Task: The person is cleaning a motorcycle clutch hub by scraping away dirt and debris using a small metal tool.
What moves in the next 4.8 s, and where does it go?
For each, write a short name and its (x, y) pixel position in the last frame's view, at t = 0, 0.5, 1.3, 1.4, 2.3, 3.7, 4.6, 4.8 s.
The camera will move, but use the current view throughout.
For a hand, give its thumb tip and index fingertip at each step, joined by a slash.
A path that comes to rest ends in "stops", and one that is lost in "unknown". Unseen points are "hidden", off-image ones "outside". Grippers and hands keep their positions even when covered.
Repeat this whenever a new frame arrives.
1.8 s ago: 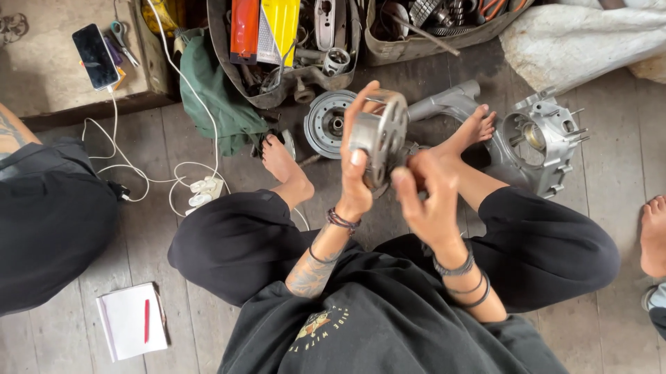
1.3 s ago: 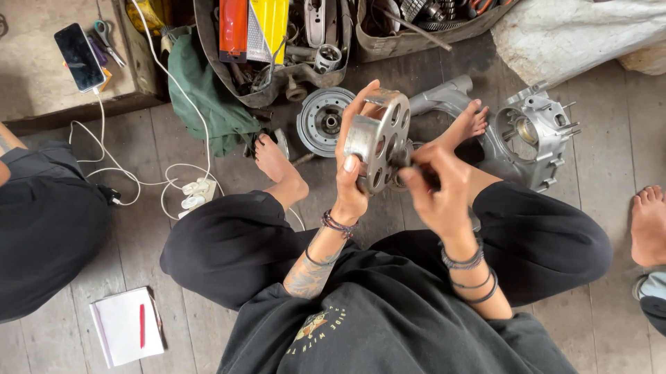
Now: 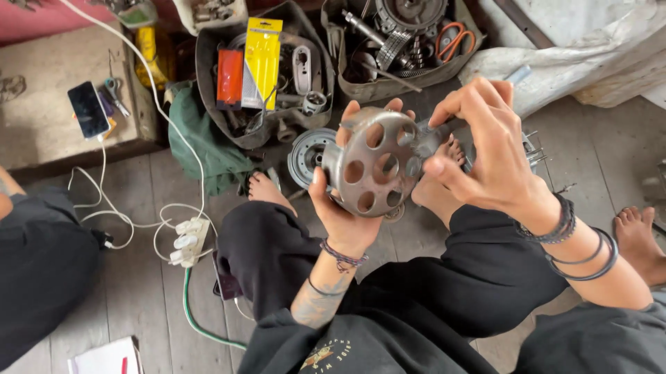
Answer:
round metal clutch hub with holes: (375, 162) (341, 162) (351, 170) (349, 171) (355, 172) (372, 182) (370, 193) (367, 194)
gray-handled wire brush: (473, 108) (432, 95) (435, 94) (419, 117) (426, 99) (428, 126) (440, 142) (438, 98)
left hand: (319, 167)/(356, 107) (298, 176)/(323, 127) (312, 180)/(344, 132) (310, 178)/(344, 132) (329, 192)/(349, 142) (366, 225)/(352, 153) (362, 234)/(350, 159) (344, 232)/(345, 154)
right hand: (433, 167)/(439, 127) (366, 163)/(393, 144) (363, 171)/(392, 147) (355, 187)/(384, 167) (370, 168)/(396, 136) (385, 214)/(401, 177) (393, 239)/(410, 207) (404, 167)/(419, 136)

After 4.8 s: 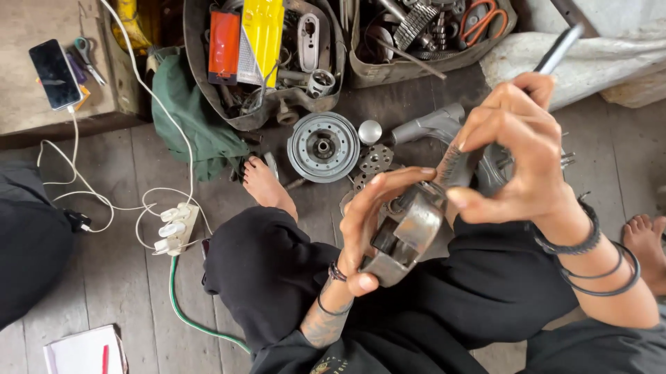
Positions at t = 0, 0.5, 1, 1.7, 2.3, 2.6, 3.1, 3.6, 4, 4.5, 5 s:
round metal clutch hub with holes: (406, 234) (409, 213) (397, 201) (420, 216) (417, 220) (415, 217) (416, 220) (417, 222) (419, 230) stops
gray-handled wire brush: (505, 107) (513, 188) (518, 199) (525, 198) (504, 167) (513, 151) (515, 145) (520, 156) (526, 162) (532, 160) (537, 150)
left hand: (371, 279)/(379, 178) (428, 261)/(419, 181) (418, 244)/(403, 162) (436, 262)/(431, 182) (427, 273)/(432, 187) (428, 266)/(430, 183) (427, 269)/(433, 187) (425, 274)/(436, 189) (427, 280)/(444, 197) (419, 283)/(444, 199) (416, 285)/(444, 201)
right hand: (448, 193)/(469, 152) (450, 205)/(467, 189) (453, 215)/(475, 201) (458, 231)/(476, 209) (457, 243)/(462, 205) (456, 223)/(469, 194) (459, 218)/(469, 187) (462, 232)/(462, 201) (458, 246)/(460, 206) (460, 252)/(461, 205) (464, 246)/(464, 201)

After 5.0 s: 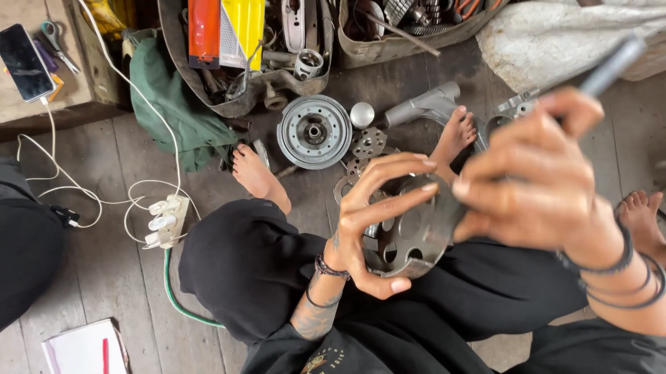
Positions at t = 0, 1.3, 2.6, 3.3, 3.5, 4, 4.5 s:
round metal clutch hub with holes: (409, 225) (392, 220) (398, 221) (399, 217) (399, 224) (397, 223) (393, 214)
gray-handled wire brush: (536, 133) (524, 140) (511, 142) (497, 142) (507, 149) (545, 139) (500, 172)
left hand: (406, 282)/(435, 191) (375, 273)/(409, 182) (382, 277)/(416, 186) (385, 274)/(413, 180) (383, 280)/(417, 187) (385, 283)/(414, 188) (402, 267)/(399, 175)
right hand: (457, 239)/(457, 190) (448, 244)/(451, 193) (448, 272)/(457, 204) (450, 276)/(449, 206) (446, 290)/(457, 216) (535, 240)/(510, 174) (480, 184)/(465, 158)

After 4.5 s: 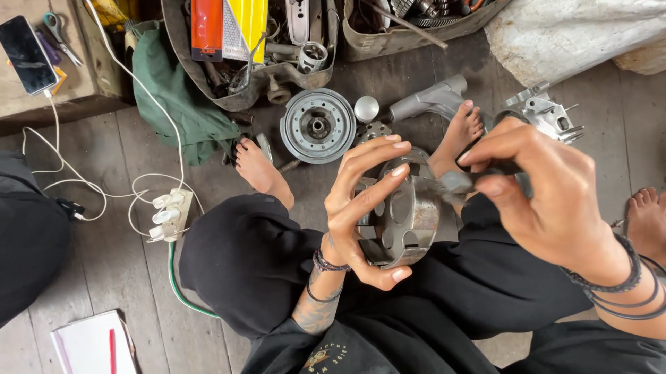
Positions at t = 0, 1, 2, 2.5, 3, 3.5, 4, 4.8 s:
round metal clutch hub with holes: (399, 214) (409, 214) (413, 211) (404, 204) (400, 202) (405, 205) (413, 210) (409, 210)
gray-handled wire brush: (510, 171) (535, 185) (529, 178) (531, 190) (533, 186) (535, 178) (535, 166) (533, 177)
left hand: (406, 268)/(405, 173) (413, 272)/(370, 162) (421, 266)/(378, 154) (414, 260)/(362, 147) (413, 253)/(362, 147) (416, 259)/(367, 152) (418, 266)/(379, 154) (413, 263)/(371, 146)
right hand: (489, 184)/(474, 157) (475, 189)/(492, 185) (468, 178)/(485, 171) (462, 206)/(480, 195) (460, 206)/(481, 188) (463, 197)/(476, 179) (468, 172)/(493, 171) (470, 192)/(481, 176)

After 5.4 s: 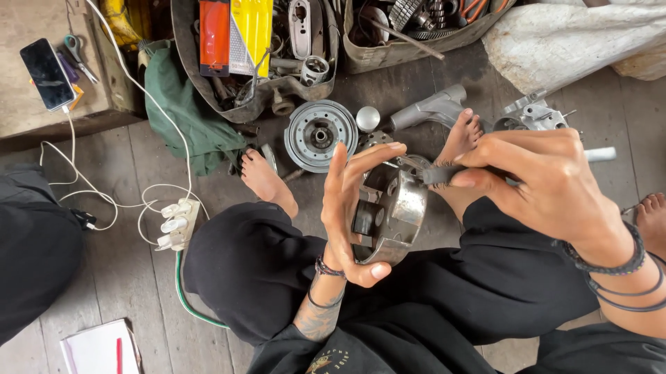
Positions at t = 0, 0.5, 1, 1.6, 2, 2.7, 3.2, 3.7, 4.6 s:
round metal clutch hub with holes: (390, 213) (390, 213) (400, 211) (402, 214) (386, 177) (416, 181) (407, 181) stops
gray-handled wire brush: (515, 166) (518, 165) (503, 156) (495, 133) (473, 192) (496, 178) (502, 145) (520, 135) (530, 128)
left hand: (385, 264)/(337, 149) (386, 263)/(338, 146) (392, 262)/(358, 143) (398, 264)/(373, 147) (378, 192)/(375, 124) (432, 236)/(395, 122) (439, 230)/(371, 132) (442, 222)/(368, 134) (443, 224)/(365, 140)
right hand: (456, 174)/(473, 170) (454, 179)/(468, 162) (462, 189)/(451, 192) (458, 159)/(442, 179) (439, 265)/(425, 171) (429, 195)/(445, 156) (476, 188)/(463, 145) (447, 208)/(479, 159) (448, 199)/(482, 152)

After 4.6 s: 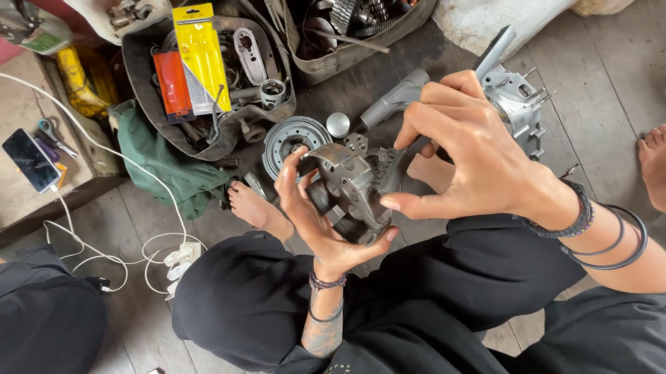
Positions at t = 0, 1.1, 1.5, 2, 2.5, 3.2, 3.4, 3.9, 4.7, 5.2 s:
round metal clutch hub with holes: (347, 193) (352, 196) (327, 181) (325, 181) (332, 186) (345, 197) (342, 197) (348, 192) (321, 172) (304, 169)
gray-handled wire brush: (442, 116) (433, 130) (508, 257) (561, 292) (497, 285) (415, 123) (425, 103) (402, 160) (381, 155) (399, 158)
left hand: (393, 225)/(292, 165) (392, 235)/(287, 151) (368, 212)/(260, 147) (366, 211)/(259, 147) (370, 222)/(265, 150) (370, 239)/(294, 150) (372, 246)/(298, 154) (373, 236)/(314, 141) (332, 223)/(299, 138) (337, 201)/(274, 145)
right hand: (383, 204)/(408, 148) (395, 241)/(408, 190) (441, 217)/(496, 158) (438, 90)/(450, 88) (460, 285)/(489, 232) (382, 229)/(398, 185) (384, 236)/(394, 184) (372, 212)/(363, 159) (378, 176)/(367, 131) (366, 184)/(384, 163)

